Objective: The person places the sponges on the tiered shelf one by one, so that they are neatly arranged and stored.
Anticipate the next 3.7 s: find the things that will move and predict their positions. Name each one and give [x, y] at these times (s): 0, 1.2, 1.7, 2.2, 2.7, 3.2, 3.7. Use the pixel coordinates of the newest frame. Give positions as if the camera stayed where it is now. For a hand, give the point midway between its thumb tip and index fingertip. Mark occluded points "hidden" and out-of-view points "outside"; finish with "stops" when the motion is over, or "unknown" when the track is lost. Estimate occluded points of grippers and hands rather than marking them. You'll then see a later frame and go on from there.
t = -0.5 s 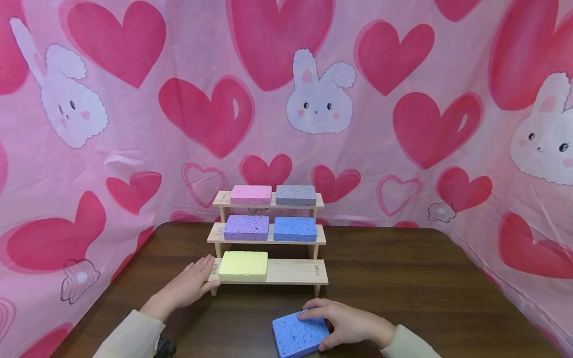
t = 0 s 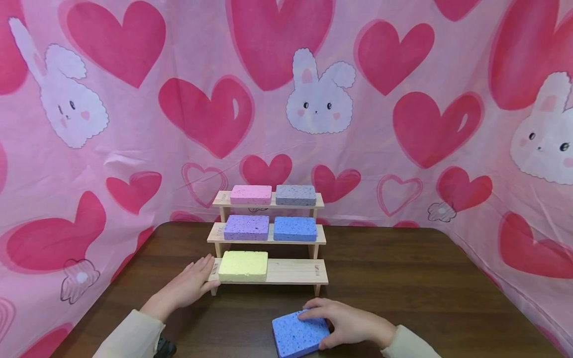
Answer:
blue speckled sponge: [301, 334] [301, 311] [300, 300] [299, 281] [299, 276] [297, 271] [296, 267]
right hand: [307, 338] [307, 315] [306, 304] [305, 288] [305, 281] [304, 277] [302, 274]

